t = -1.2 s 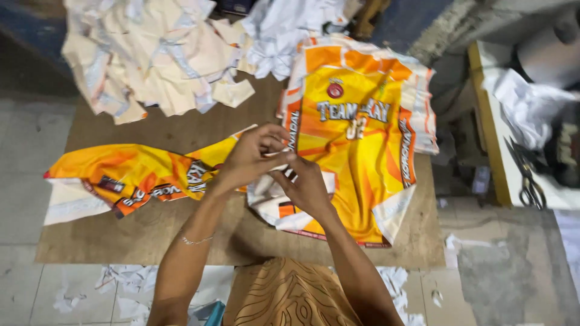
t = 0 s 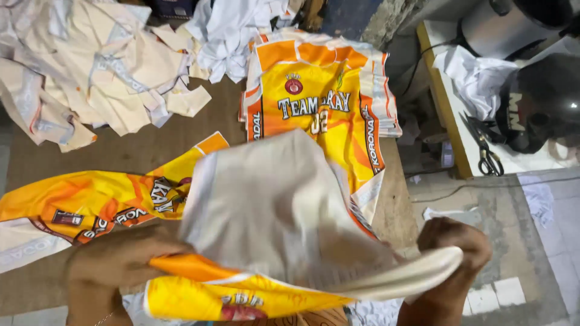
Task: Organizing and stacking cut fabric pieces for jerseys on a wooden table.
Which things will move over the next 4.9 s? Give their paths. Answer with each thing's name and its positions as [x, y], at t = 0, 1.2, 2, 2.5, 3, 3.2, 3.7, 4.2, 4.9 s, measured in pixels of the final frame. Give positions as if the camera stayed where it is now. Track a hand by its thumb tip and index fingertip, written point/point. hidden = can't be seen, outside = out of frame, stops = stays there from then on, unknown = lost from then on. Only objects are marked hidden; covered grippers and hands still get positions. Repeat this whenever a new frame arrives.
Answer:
yellow jersey panel number 15: [100, 206] [119, 217] [186, 171] [155, 201] [96, 225] [97, 207] [75, 183] stops
yellow-orange jersey front panel: [281, 231] [299, 185] [273, 209] [273, 209] [269, 185] [206, 200] [128, 245] [71, 245] [71, 245]
yellow jersey panel number 32: [317, 118] [317, 118] [317, 118] [317, 118] [317, 118] [317, 118] [245, 146] [155, 220] [170, 232]
yellow HULIGANG jersey back panel: hidden hidden hidden hidden hidden hidden hidden [126, 85] [99, 70]
left hand: [157, 261]/[178, 245] [209, 195]/[202, 186] [121, 277]/[125, 253] [158, 219]/[124, 217] [123, 195]/[85, 196] [146, 174]/[119, 175] [149, 196]/[122, 198] [157, 156]/[130, 150] [98, 72]/[99, 63]
right hand: [460, 252]/[437, 250] [286, 198]/[292, 190] [282, 150]/[279, 149] [281, 186]/[287, 172] [267, 200]/[268, 198] [196, 242]/[182, 230] [208, 216]/[212, 213] [199, 225]/[194, 204] [195, 173]/[193, 162]

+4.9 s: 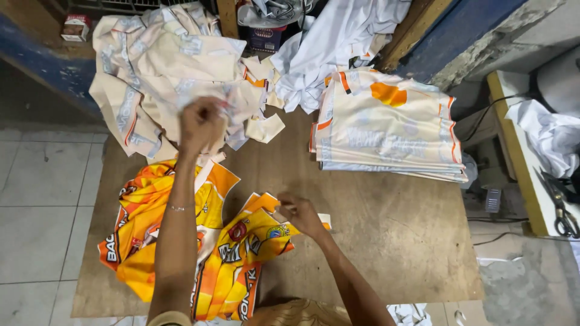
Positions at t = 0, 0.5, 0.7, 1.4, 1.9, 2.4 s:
yellow HULIGANG jersey back panel: [217, 107] [338, 188] [357, 176] [336, 183] [361, 217] [327, 190]
left hand: [215, 108]/[217, 100] [331, 154]/[325, 140] [325, 142]/[321, 140] [285, 194]/[268, 179] [319, 207]/[346, 190] [360, 74]/[352, 69]
right hand: [280, 206]/[278, 196] [370, 157]/[370, 155] [436, 153]/[433, 151] [432, 195]/[429, 193] [375, 217]/[379, 203] [414, 212]/[412, 211]

